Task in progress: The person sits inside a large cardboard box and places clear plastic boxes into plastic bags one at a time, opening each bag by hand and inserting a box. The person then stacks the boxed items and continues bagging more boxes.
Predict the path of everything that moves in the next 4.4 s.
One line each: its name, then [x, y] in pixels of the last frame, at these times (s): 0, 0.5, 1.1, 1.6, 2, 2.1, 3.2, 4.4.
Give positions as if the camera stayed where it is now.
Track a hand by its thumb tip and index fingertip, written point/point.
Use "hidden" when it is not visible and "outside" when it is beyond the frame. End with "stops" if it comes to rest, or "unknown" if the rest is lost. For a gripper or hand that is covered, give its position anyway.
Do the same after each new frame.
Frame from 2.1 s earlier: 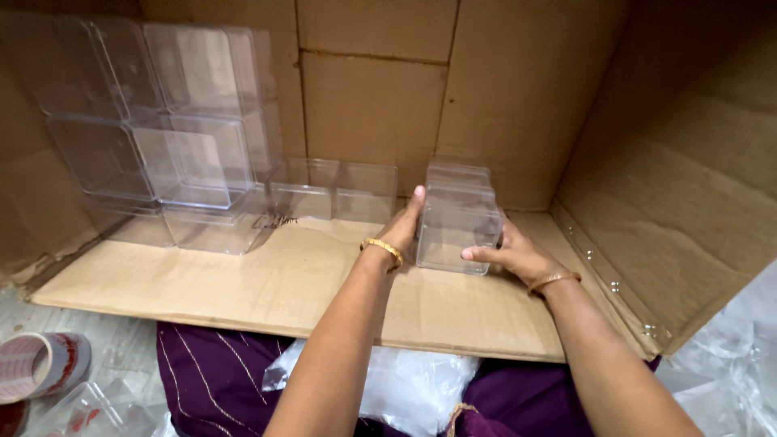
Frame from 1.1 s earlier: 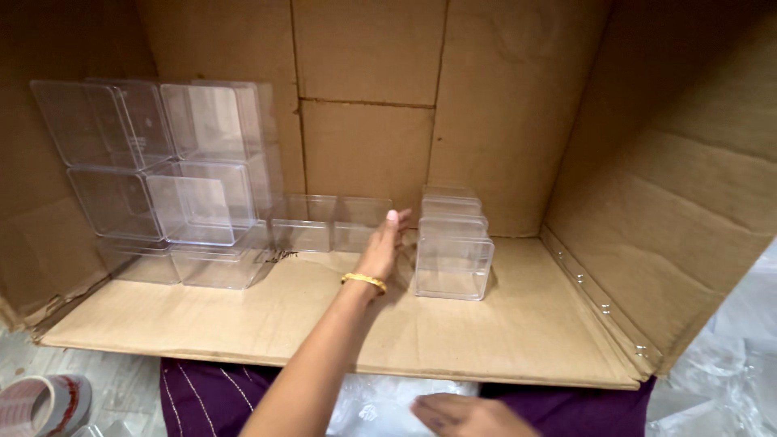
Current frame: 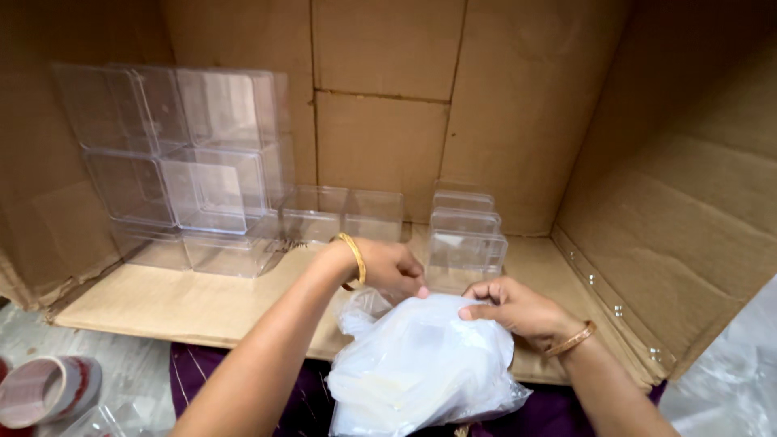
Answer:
bundle of clear plastic bags: [422, 364] [392, 421] [392, 421] [387, 407] [414, 382] [422, 370] [435, 319] [431, 349]
left hand: [420, 294]/[422, 296] [429, 316]/[422, 330] [453, 272]/[449, 291] [382, 207]/[394, 219] [378, 219]/[423, 246] [384, 233]/[433, 258] [453, 220]/[450, 211] [453, 236]/[449, 229]
right hand: [459, 316]/[456, 318] [472, 304]/[463, 307] [455, 413]/[445, 407] [399, 413]/[399, 406] [450, 334]/[437, 343] [469, 303]/[452, 313] [477, 231]/[476, 226] [505, 253]/[494, 259]

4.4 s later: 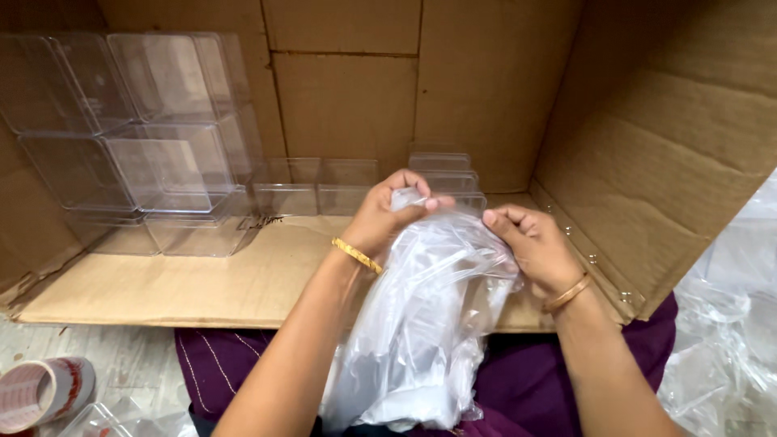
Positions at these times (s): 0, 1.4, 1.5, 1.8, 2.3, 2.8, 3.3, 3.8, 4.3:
bundle of clear plastic bags: [419, 316] [433, 294] [432, 313] [433, 333] [439, 306] [440, 298] [448, 301] [434, 313] [428, 313]
clear plastic box: [459, 206] [462, 184] [452, 200] [478, 217] hidden hidden hidden hidden hidden
clear plastic bag: [467, 261] [512, 232] [499, 234] [464, 244] hidden hidden hidden hidden hidden
left hand: [431, 202]/[426, 196] [411, 150]/[419, 150] [408, 160]/[404, 158] [444, 154]/[442, 158] [460, 198]/[462, 189] [459, 189]/[464, 180] [458, 179]/[445, 182] [442, 192]/[450, 194] [417, 197]/[420, 213]
right hand: [486, 214]/[476, 221] [495, 160]/[494, 157] [487, 175]/[489, 173] [515, 162]/[464, 190] outside/[776, 158] [708, 137]/[767, 104] [481, 192]/[473, 190] [467, 205]/[458, 203] [475, 201]/[464, 200]

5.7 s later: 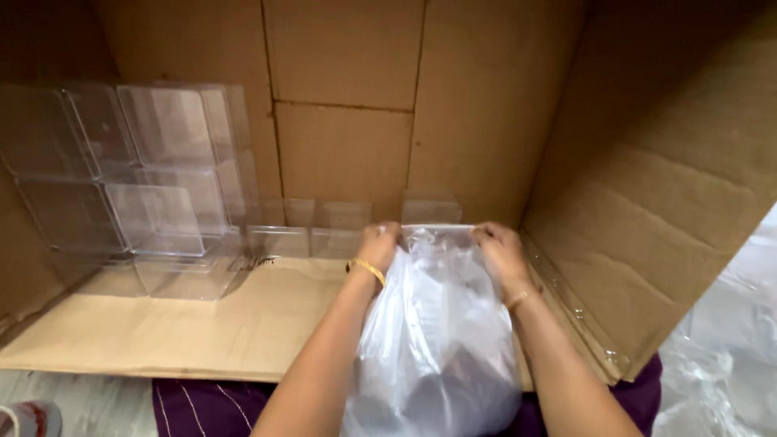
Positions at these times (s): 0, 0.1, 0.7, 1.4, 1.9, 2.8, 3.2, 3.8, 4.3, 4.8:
bundle of clear plastic bags: [431, 352] [434, 355] [419, 370] [422, 345] [427, 351] [442, 327] [433, 344] [429, 383] [415, 396] [414, 354]
clear plastic box: [437, 249] [443, 252] [455, 279] [504, 230] stops
clear plastic box: [432, 210] [432, 210] [432, 210] [432, 210] [432, 210] [432, 210] [423, 233] [422, 255] [430, 298] [439, 231]
clear plastic bag: [439, 285] [447, 289] [467, 291] [509, 212] stops
clear plastic bag: hidden hidden hidden hidden hidden [446, 260] [439, 277] [444, 290] [449, 305] [459, 213]
left hand: [397, 233]/[403, 243] [399, 237]/[407, 246] [426, 229]/[422, 247] [398, 232]/[413, 231] [422, 255]/[427, 255] [404, 219]/[398, 212] [391, 222]/[394, 216] [387, 235]/[386, 252] [409, 237]/[413, 240] [376, 229]/[390, 219]
right hand: [476, 235]/[470, 232] [476, 231]/[469, 230] [480, 251]/[454, 266] [520, 192]/[535, 171] [454, 263]/[447, 259] [474, 208]/[470, 203] [469, 227]/[461, 220] [468, 238]/[456, 244] [437, 242]/[417, 251] [492, 176]/[499, 142]

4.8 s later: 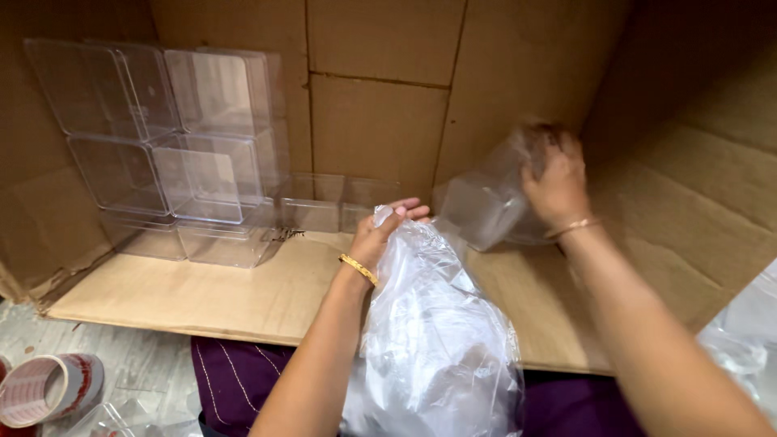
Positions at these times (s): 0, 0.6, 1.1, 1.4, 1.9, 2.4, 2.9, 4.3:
bundle of clear plastic bags: [435, 334] [429, 333] [433, 351] [437, 350] [410, 334] [420, 320] [416, 319] [407, 333]
clear plastic box: [369, 200] [369, 200] [369, 200] [369, 200] [369, 200] [369, 200] [392, 213] [470, 258]
clear plastic bag: hidden hidden hidden [442, 265] [417, 262] [411, 266] [400, 266] [489, 227]
left hand: [403, 208]/[415, 199] [400, 225]/[405, 212] [410, 224]/[418, 231] [420, 238]/[431, 257] [358, 242]/[347, 263] [356, 242]/[351, 241] [362, 199]/[358, 195] [375, 198]/[383, 192]
right hand: [523, 160]/[533, 125] [448, 221]/[441, 217] [459, 216]/[450, 215] [466, 210]/[461, 209] [470, 213]/[465, 207] [429, 237]/[427, 204] [444, 216]/[438, 198] [514, 183]/[497, 193]

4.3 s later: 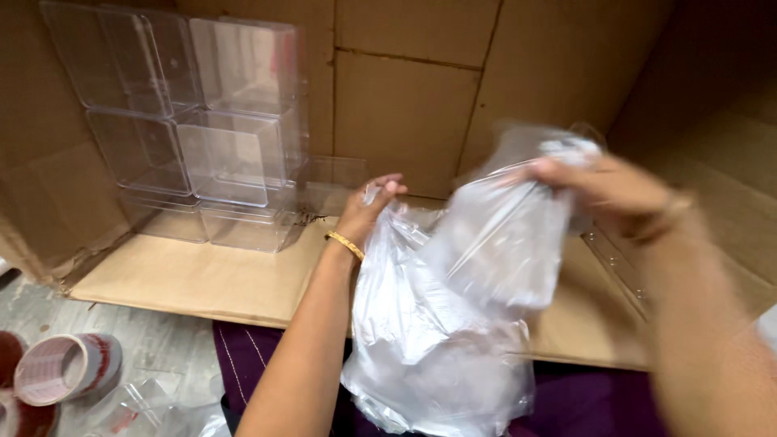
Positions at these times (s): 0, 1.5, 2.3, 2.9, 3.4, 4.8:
bundle of clear plastic bags: [419, 322] [405, 312] [410, 292] [405, 294] [319, 233] [277, 247]
clear plastic box: [498, 249] [575, 226] stops
clear plastic box: [334, 186] [334, 186] [392, 197] [391, 187] [389, 188] [414, 213]
clear plastic bag: [510, 218] [580, 201] stops
left hand: [392, 185]/[398, 179] [347, 195]/[359, 207] [358, 224]/[353, 220] [355, 202]/[361, 197] [312, 81]/[319, 112] [416, 223]/[402, 215]
right hand: [542, 174]/[521, 184] [475, 193]/[466, 208] [432, 218]/[428, 202] [389, 205]/[397, 165] [399, 219]/[378, 182] [448, 214]/[443, 196]

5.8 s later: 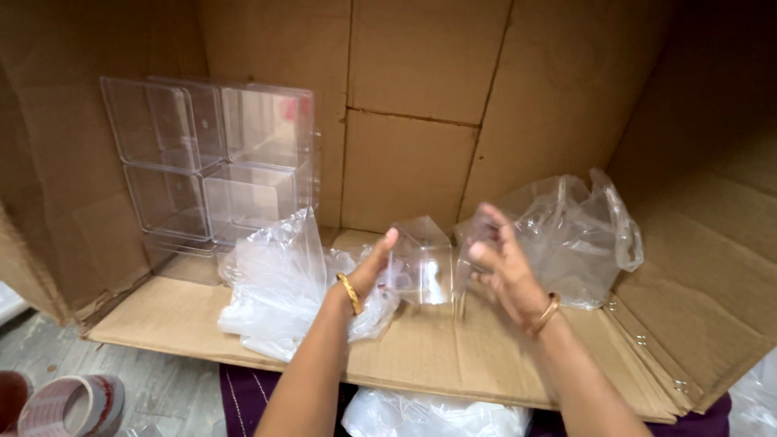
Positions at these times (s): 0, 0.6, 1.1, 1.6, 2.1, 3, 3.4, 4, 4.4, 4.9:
bundle of clear plastic bags: [285, 289] [285, 289] [285, 289] [285, 289] [285, 289] [285, 289] [285, 289] [285, 289] [285, 289] [309, 280]
clear plastic box: [420, 261] [420, 271] [428, 274] [429, 279] [435, 276] [455, 279] [448, 258] [448, 258] [420, 239] [435, 220]
clear plastic lid: [471, 261] [451, 274] [454, 280] [453, 284] [457, 277] [456, 279] [448, 258] [448, 258] [420, 239] [435, 220]
left hand: [395, 235]/[423, 259] [400, 237]/[428, 260] [406, 240]/[430, 264] [406, 245]/[413, 253] [408, 239]/[411, 242] [438, 297]/[421, 282] [430, 277]/[416, 271] [428, 278]/[400, 275] [405, 261]/[390, 245] [397, 222]/[404, 227]
right hand: [474, 249]/[487, 209] [441, 321]/[468, 220] [439, 325]/[465, 226] [437, 334]/[458, 234] [431, 316]/[453, 219] [488, 255]/[475, 244] [462, 290]/[459, 259] [463, 291]/[465, 258] [428, 263]/[443, 238] [405, 261]/[394, 237]

